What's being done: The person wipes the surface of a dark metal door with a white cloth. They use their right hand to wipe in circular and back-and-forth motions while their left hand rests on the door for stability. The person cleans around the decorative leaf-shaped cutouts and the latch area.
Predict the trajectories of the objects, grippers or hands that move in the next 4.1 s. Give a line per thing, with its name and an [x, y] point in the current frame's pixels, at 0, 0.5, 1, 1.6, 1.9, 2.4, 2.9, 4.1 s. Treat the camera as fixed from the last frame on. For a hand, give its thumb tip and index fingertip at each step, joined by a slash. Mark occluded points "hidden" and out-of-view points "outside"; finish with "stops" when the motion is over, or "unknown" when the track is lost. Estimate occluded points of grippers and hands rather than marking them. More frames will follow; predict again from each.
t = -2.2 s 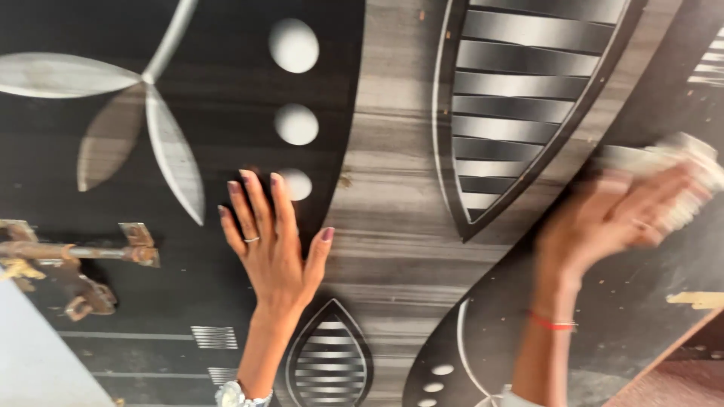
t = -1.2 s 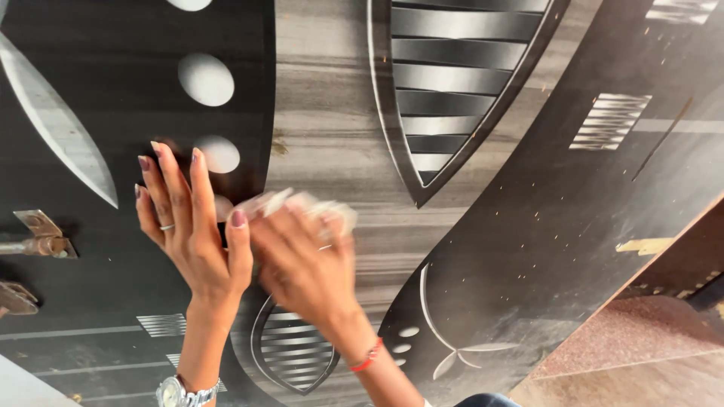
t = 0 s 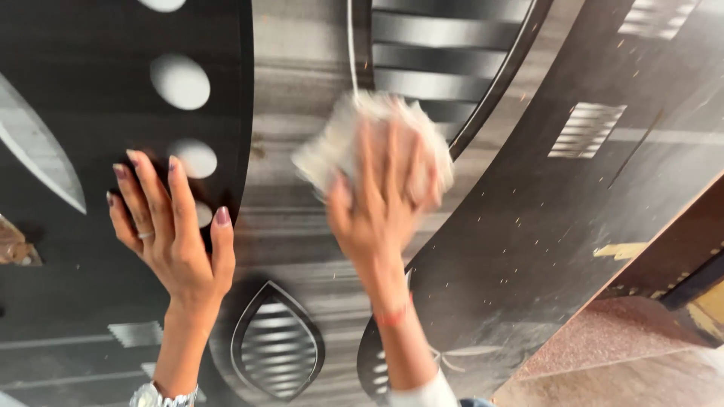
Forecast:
white cloth: [373, 147] [560, 171] [523, 164] [261, 182] outside [198, 145] [242, 166] [204, 184]
left hand: [218, 209]/[173, 163] [211, 205]/[162, 163] [207, 212]/[165, 166] [320, 253]/[298, 175] outside [213, 198]/[210, 149] [275, 209]/[256, 142] [269, 193]/[236, 139]
right hand: [372, 175]/[405, 133] [523, 174]/[573, 162] [485, 189]/[529, 172] [306, 238]/[363, 170] [360, 198]/[379, 157] [344, 207]/[361, 165] [350, 206]/[356, 169] [351, 206]/[357, 171]

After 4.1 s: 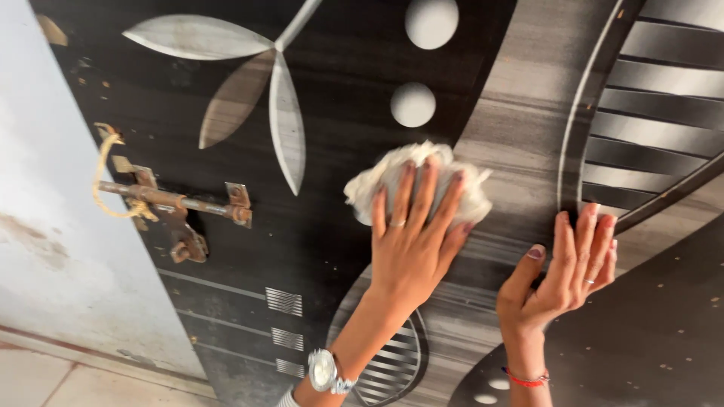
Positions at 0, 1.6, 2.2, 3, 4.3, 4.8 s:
white cloth: [419, 187] [486, 236] [472, 237] [431, 242] [517, 188] outside
left hand: [470, 209]/[465, 154] [485, 286]/[499, 247] [395, 204]/[369, 160] [388, 203]/[359, 159] [383, 207]/[360, 163] [379, 208]/[363, 168]
right hand: [543, 245]/[563, 212] [483, 271]/[495, 245] [444, 256]/[461, 216] [414, 263]/[425, 222] [428, 238]/[438, 192] outside

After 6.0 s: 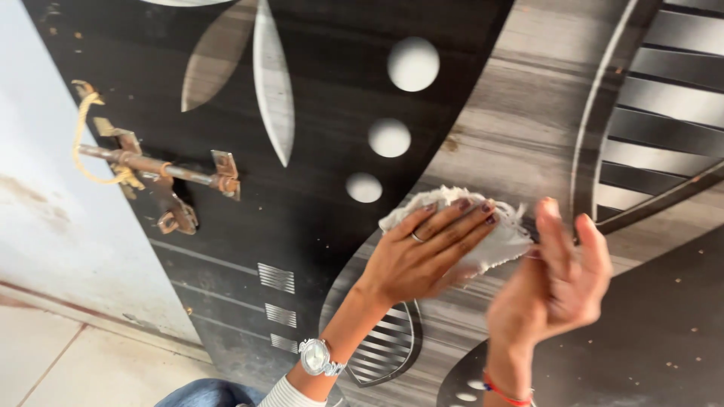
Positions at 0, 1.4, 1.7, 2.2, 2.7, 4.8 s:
white cloth: [458, 230] [270, 63] [100, 38] [239, 72] [407, 158] [207, 56]
left hand: [471, 263]/[477, 206] [297, 86]/[255, 22] [125, 31]/outside [271, 85]/[202, 30] [426, 188]/[426, 137] [149, 189]/[83, 170]
right hand: [544, 248]/[580, 221] [481, 241]/[497, 209] [463, 241]/[488, 207] [463, 249]/[487, 214] [467, 253]/[488, 218] [225, 108]/[163, 64]

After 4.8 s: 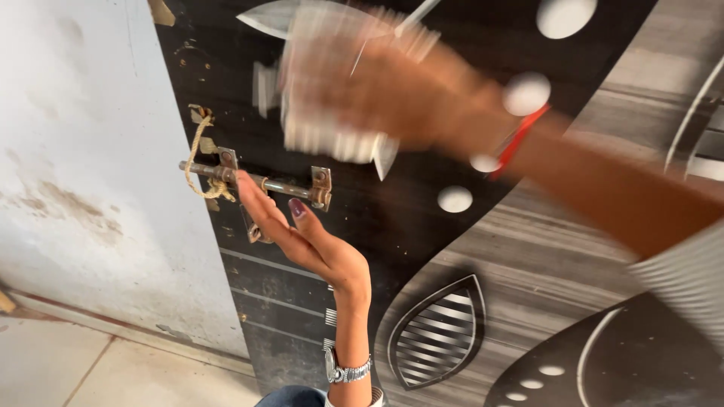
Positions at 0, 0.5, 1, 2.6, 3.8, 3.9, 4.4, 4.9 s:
white cloth: [334, 85] [414, 211] [552, 31] [629, 213] [644, 250] [521, 233] outside outside
left hand: [294, 202]/[234, 182] [394, 208]/[330, 175] [506, 175]/[458, 107] [589, 212]/[550, 134] [552, 221]/[518, 161] [552, 221]/[519, 161] [547, 228]/[515, 170] [541, 235]/[520, 176]
right hand: [339, 131]/[296, 90] [417, 235]/[375, 207] [547, 59]/outside [595, 244]/[628, 199] [592, 256]/[645, 239] [501, 260]/[519, 229] outside outside

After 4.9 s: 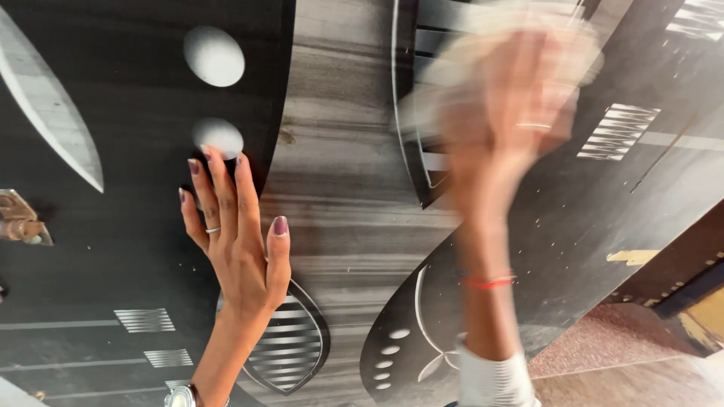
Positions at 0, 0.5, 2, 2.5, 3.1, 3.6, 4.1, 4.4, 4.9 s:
white cloth: [503, 74] [540, 83] [641, 159] [354, 150] [416, 171] [568, 199] [494, 175] [485, 173] [456, 166]
left hand: [277, 216]/[239, 158] [319, 234]/[267, 164] [290, 217]/[249, 159] [291, 222]/[245, 161] [297, 221]/[229, 176] [284, 221]/[242, 176] [293, 215]/[247, 166] [327, 212]/[262, 146] [347, 204]/[286, 110]
right hand: [446, 120]/[472, 80] [489, 136]/[524, 98] [639, 140]/[651, 131] [348, 205]/[335, 154] [380, 191]/[407, 157] [538, 175]/[589, 156] [471, 178]/[520, 154] [462, 179]/[509, 152] [432, 173]/[474, 138]

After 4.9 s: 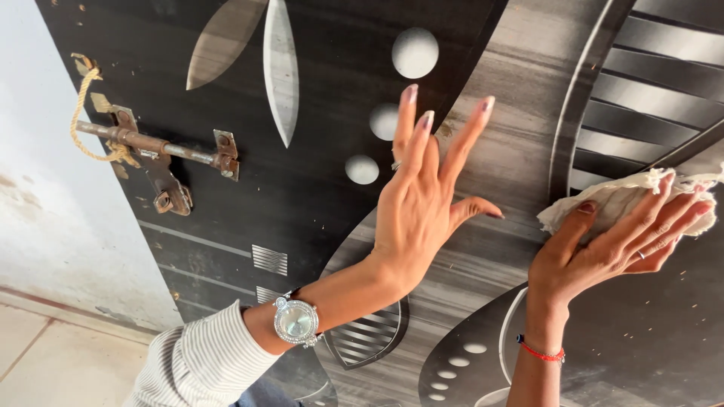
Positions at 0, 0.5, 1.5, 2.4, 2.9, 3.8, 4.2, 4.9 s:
white cloth: [628, 206] [563, 137] [425, 67] [281, 11] [366, 58] [393, 107] [398, 96] [391, 73]
left hand: [504, 211]/[491, 110] [485, 239]/[453, 147] [451, 184]/[397, 71] [338, 84]/[305, 18] [395, 130]/[386, 68] [404, 143]/[402, 124] [406, 139]/[411, 107] [394, 125]/[406, 82]
right hand: [594, 206]/[662, 181] [507, 160]/[551, 104] [475, 196]/[533, 107] [457, 180]/[445, 160] stops

